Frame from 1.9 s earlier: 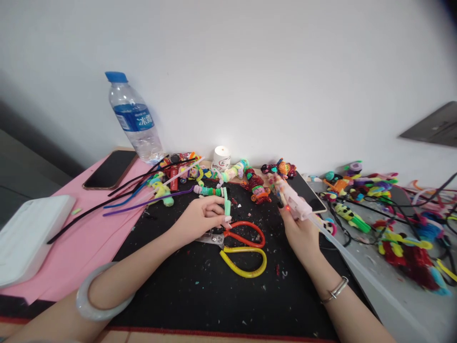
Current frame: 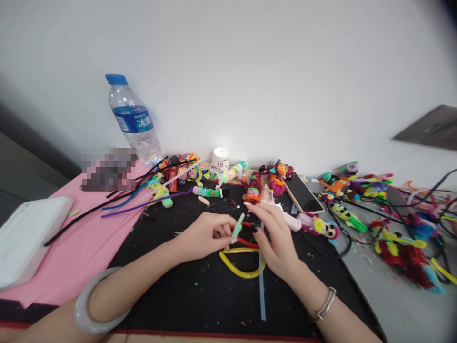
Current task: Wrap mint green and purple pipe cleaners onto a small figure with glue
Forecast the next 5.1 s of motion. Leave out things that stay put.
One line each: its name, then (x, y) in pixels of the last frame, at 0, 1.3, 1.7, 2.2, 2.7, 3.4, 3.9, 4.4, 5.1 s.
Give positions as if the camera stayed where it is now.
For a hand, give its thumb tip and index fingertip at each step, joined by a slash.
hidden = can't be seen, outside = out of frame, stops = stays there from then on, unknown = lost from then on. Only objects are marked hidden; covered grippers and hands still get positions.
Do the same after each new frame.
left hand: (237, 242)/(240, 235) (242, 240)/(240, 233) (239, 239)/(243, 227) (237, 227)/(241, 226) (238, 229)/(238, 228) (235, 225)/(237, 221) (234, 222)/(235, 221) stops
right hand: (258, 226)/(248, 206) (256, 223)/(254, 231) (259, 221)/(254, 224) (255, 224)/(250, 225) (252, 224)/(248, 227) (250, 228)/(247, 233) (249, 231)/(242, 230) (252, 225)/(249, 228) (245, 233)/(238, 235)

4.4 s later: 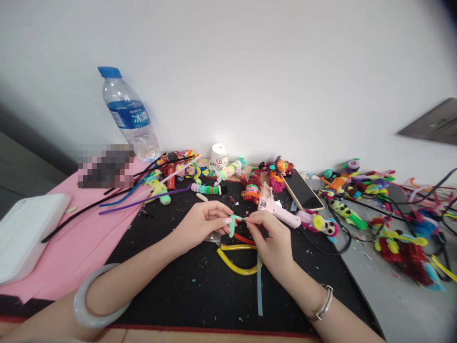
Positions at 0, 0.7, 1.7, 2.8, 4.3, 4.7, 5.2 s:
right hand: (250, 222)/(246, 225) (243, 230)/(235, 232) (243, 231)/(234, 234) (241, 230)/(233, 233) (243, 227)/(236, 227) stops

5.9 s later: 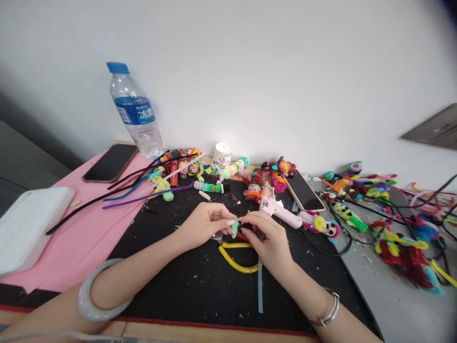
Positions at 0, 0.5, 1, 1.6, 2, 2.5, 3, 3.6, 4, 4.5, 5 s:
small mint green pipe cleaner piece: (235, 227) (235, 228) (234, 228) (235, 224) (235, 224) (235, 223) (240, 218) (238, 222) stops
left hand: (237, 222)/(235, 225) (237, 221)/(234, 217) (237, 223)/(230, 214) (237, 217)/(230, 209) (238, 218)/(230, 210) (239, 217)/(230, 209) (237, 215)/(232, 209) (233, 222)/(238, 223) (233, 222)/(237, 223) (231, 224)/(236, 227) (233, 224)/(237, 223)

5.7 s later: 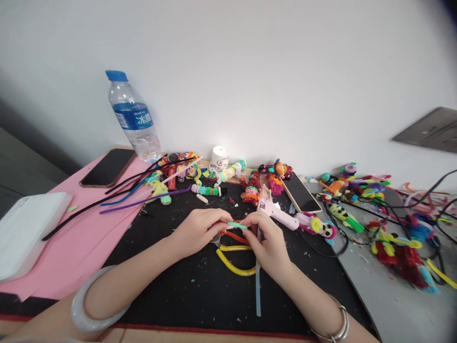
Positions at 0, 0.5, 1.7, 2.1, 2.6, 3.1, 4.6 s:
small mint green pipe cleaner piece: (237, 226) (237, 224) (242, 218) (241, 221) (239, 225) (236, 225) (231, 210)
purple pipe cleaner: (146, 200) (146, 200) (142, 203) (189, 247) (195, 263) (194, 262) (215, 250)
left hand: (227, 223)/(233, 224) (228, 223)/(232, 223) (192, 186)/(193, 190) (214, 198)/(216, 197) (234, 230)/(238, 226) (229, 221)/(235, 223) (229, 212)/(230, 207)
right hand: (246, 228)/(243, 228) (245, 227)/(243, 221) (250, 222)/(248, 221) (249, 224)/(248, 223) (245, 228)/(245, 228) (243, 232)/(242, 228) (263, 213)/(267, 219)

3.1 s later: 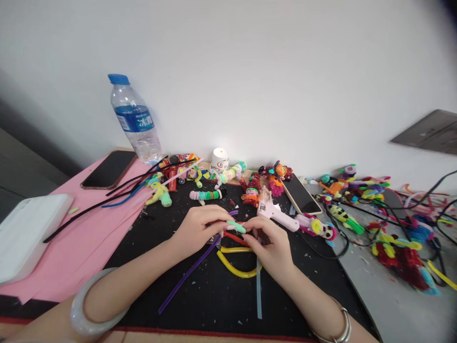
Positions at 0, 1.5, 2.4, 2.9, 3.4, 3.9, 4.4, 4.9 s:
small mint green pipe cleaner piece: (236, 227) (232, 211) (225, 210) (233, 230) (234, 236) (241, 227) (234, 216) (223, 200)
purple pipe cleaner: (196, 264) (215, 252) (226, 262) (224, 272) stops
left hand: (229, 223)/(235, 225) (230, 214)/(231, 209) (224, 205)/(229, 196) (236, 225)/(233, 222) (239, 229)/(231, 222) (236, 231)/(238, 226) (229, 218)/(232, 217) (222, 203)/(220, 202)
right hand: (244, 234)/(243, 230) (263, 215)/(267, 221) (252, 222)/(254, 217) (249, 230)/(243, 223) (243, 236)/(238, 230) (247, 231)/(246, 228) (259, 223)/(254, 220) (273, 218)/(274, 204)

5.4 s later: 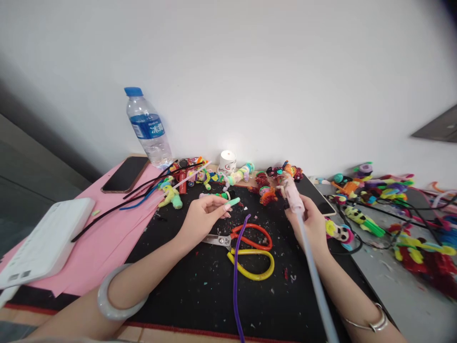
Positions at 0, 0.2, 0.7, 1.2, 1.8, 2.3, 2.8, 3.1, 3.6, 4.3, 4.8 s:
pink hot glue gun: (293, 195) (308, 198) (309, 199) (306, 199) (336, 199) (302, 207) (282, 214) stops
small mint green pipe cleaner piece: (233, 202) (233, 203) (240, 208) (262, 197) (272, 180) (242, 197) (238, 204) stops
red and orange pipe cleaner doll: (266, 191) (279, 199) (271, 193) (271, 193) (286, 182) (262, 183) stops
left hand: (232, 207)/(229, 205) (233, 207)/(230, 206) (236, 211)/(236, 210) (261, 202)/(267, 193) (271, 185)/(271, 180) (237, 201)/(239, 198) (229, 208)/(234, 206) stops
right hand: (287, 208)/(289, 196) (295, 206)/(293, 201) (295, 204)/(287, 205) (293, 206)/(281, 206) (316, 200)/(305, 200) (287, 212)/(278, 213) (271, 223)/(273, 229) (271, 223)/(274, 229) (270, 224)/(269, 228) (270, 225)/(265, 224) (273, 224)/(274, 231)

